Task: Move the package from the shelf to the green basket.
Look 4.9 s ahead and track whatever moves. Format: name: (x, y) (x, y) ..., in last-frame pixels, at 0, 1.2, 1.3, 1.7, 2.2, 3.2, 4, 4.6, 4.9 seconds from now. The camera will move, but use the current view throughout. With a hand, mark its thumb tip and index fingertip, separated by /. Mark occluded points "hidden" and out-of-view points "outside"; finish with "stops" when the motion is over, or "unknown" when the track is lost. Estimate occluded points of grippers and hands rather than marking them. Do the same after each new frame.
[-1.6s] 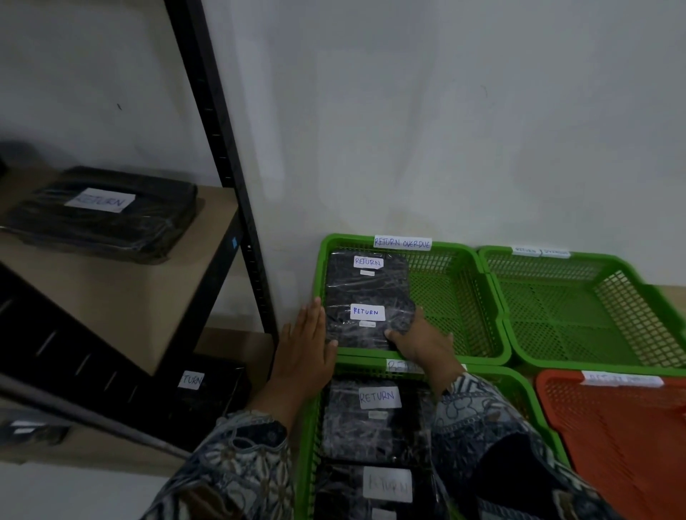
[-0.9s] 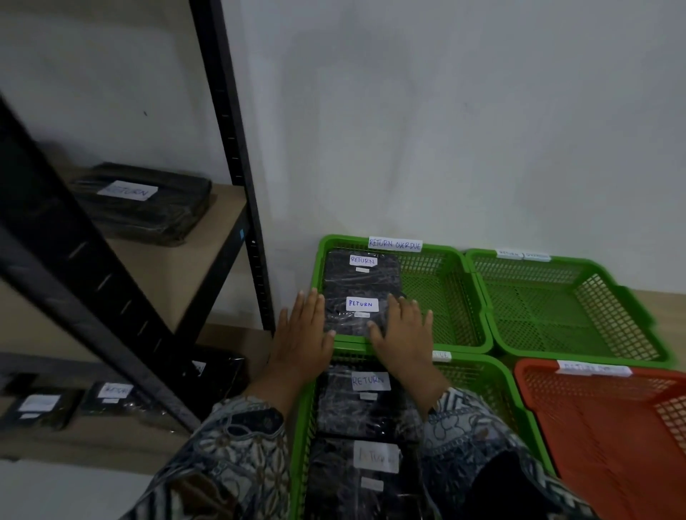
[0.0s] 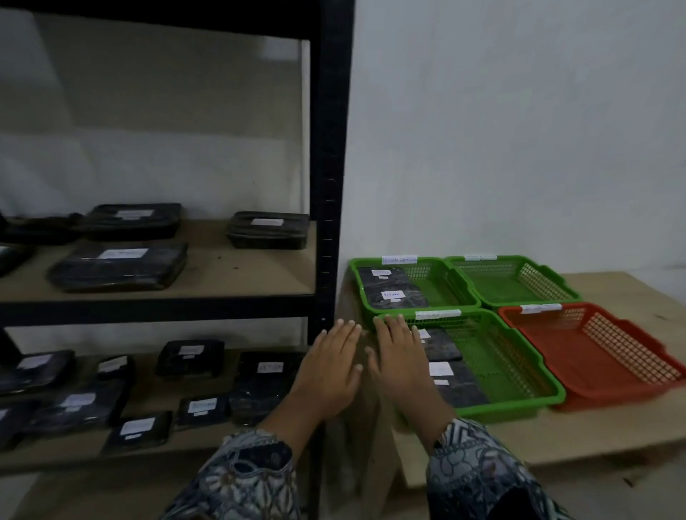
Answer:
large flat black package: (119, 266) (119, 266) (119, 266) (119, 266) (119, 266) (119, 266) (119, 266) (131, 256) (138, 253)
left hand: (360, 360)/(356, 321) (236, 262)/(227, 241) (238, 262)/(229, 243) (236, 264)/(230, 248) (237, 265)/(230, 248) (233, 287)/(230, 255) (50, 270)/(41, 237) (55, 280)/(72, 266) (58, 283)/(74, 273)
right hand: (369, 349)/(378, 336) (272, 232)/(281, 224) (273, 229)/(280, 232) (274, 244)/(288, 229) (275, 243)/(295, 219) (249, 277)/(264, 250) (130, 262)/(146, 233) (127, 272)/(156, 242) (129, 279)/(156, 241)

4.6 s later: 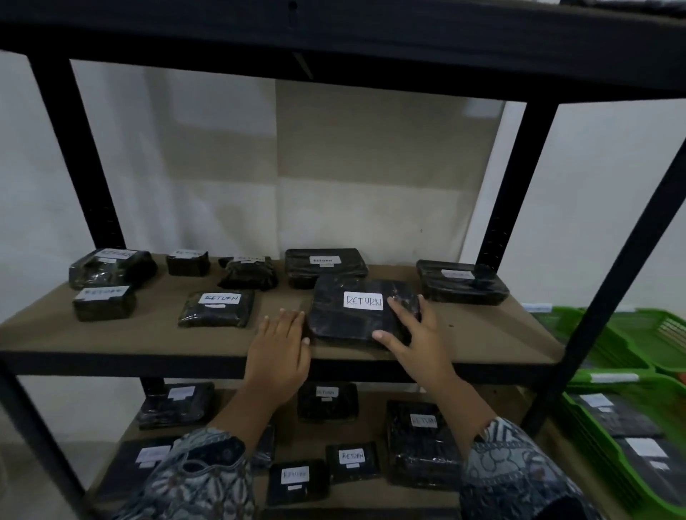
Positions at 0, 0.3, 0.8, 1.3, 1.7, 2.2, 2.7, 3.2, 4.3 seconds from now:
large flat black package: (362, 311) (369, 308) (377, 312) stops
black box package with two labels: (325, 266) (325, 266) (325, 266) (325, 266) (324, 267) (327, 261) (325, 251) (372, 262) (679, 449)
left hand: (305, 336)/(298, 317) (304, 338)/(297, 324) (306, 336)/(302, 316) (309, 330)/(306, 308) (310, 330)/(305, 308) (310, 331)/(305, 308) (311, 331)/(306, 310) (321, 351)/(311, 326) outside/(586, 481)
right hand: (376, 331)/(389, 299) (379, 340)/(395, 299) (392, 318)/(399, 297) (347, 266)/(350, 246) (342, 267)/(348, 244) (343, 280)/(358, 263) (350, 255)/(364, 239) (406, 276)/(410, 258) outside

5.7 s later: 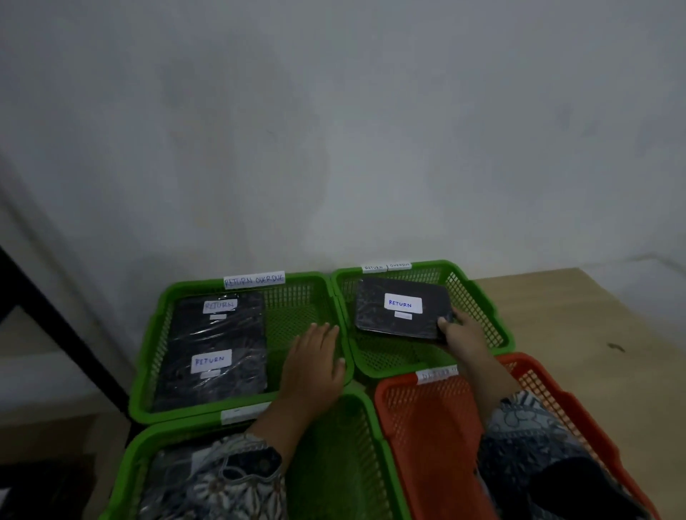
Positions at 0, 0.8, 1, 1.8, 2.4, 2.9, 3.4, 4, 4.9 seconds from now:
black box package with two labels: (403, 309) (381, 306) stops
left hand: (343, 353)/(335, 320) (356, 344)/(343, 311) (357, 343)/(343, 309) (337, 356)/(324, 315) outside unknown
right hand: (436, 321)/(444, 308) (393, 307)/(408, 304) (384, 314)/(405, 300) (372, 332)/(384, 305) outside unknown

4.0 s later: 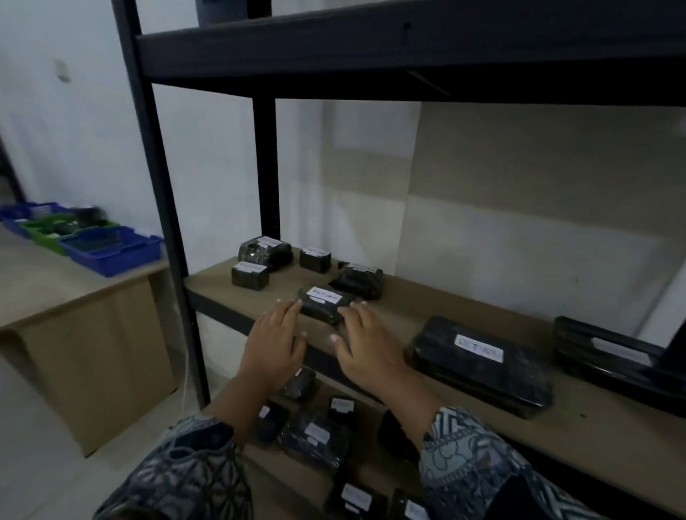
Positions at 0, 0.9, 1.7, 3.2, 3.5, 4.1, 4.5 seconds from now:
small flat black package: (324, 302) (328, 303) (325, 306) outside outside outside outside
left hand: (303, 333)/(299, 305) (292, 310)/(297, 284) (290, 312)/(301, 306) outside outside outside outside
right hand: (334, 333)/(341, 305) (332, 312)/(359, 279) (331, 321)/(349, 285) outside outside outside outside

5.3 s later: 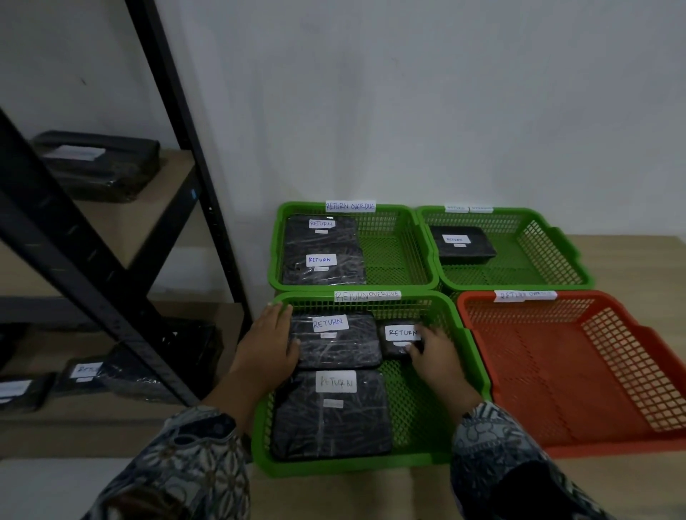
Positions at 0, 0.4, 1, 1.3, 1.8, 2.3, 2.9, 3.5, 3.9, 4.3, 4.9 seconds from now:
left hand: (299, 332)/(288, 297) (298, 338)/(290, 300) (93, 418)/(98, 350) outside outside outside outside outside outside outside outside
right hand: (411, 345)/(416, 324) (408, 343)/(411, 322) (121, 418)/(151, 364) outside outside outside outside outside outside outside outside

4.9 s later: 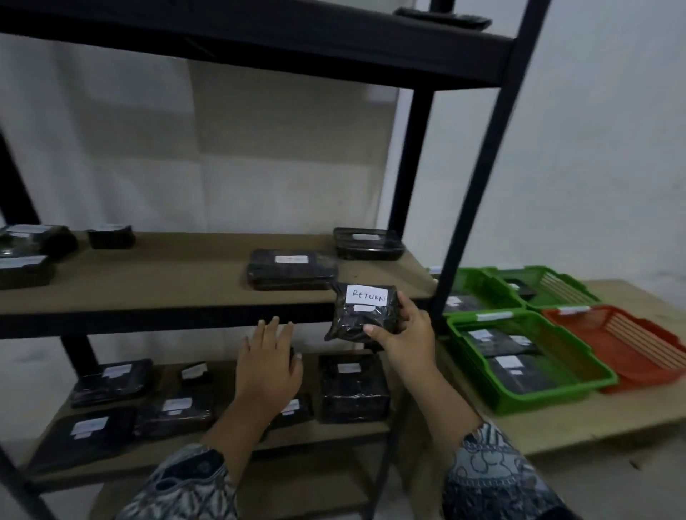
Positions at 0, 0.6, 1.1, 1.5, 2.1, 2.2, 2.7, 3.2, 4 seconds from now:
small crumpled black package: (364, 311) (510, 342) (536, 329) (560, 337) (563, 349) (559, 349) (557, 353) (568, 348) (593, 358)
left hand: (299, 350)/(290, 318) (466, 367)/(459, 338) (498, 342)/(489, 321) (508, 347)/(496, 331) (501, 357)/(479, 349) (501, 357)/(478, 348) (497, 360)/(473, 349) (499, 354)/(479, 341) (371, 381)/(351, 352)
right hand: (363, 328)/(397, 292) (499, 356)/(530, 334) (531, 340)/(560, 329) (560, 352)/(566, 341) (557, 361)/(557, 341) (553, 362)/(549, 344) (552, 364)/(551, 354) (554, 353)/(547, 342) (399, 362)/(390, 336)

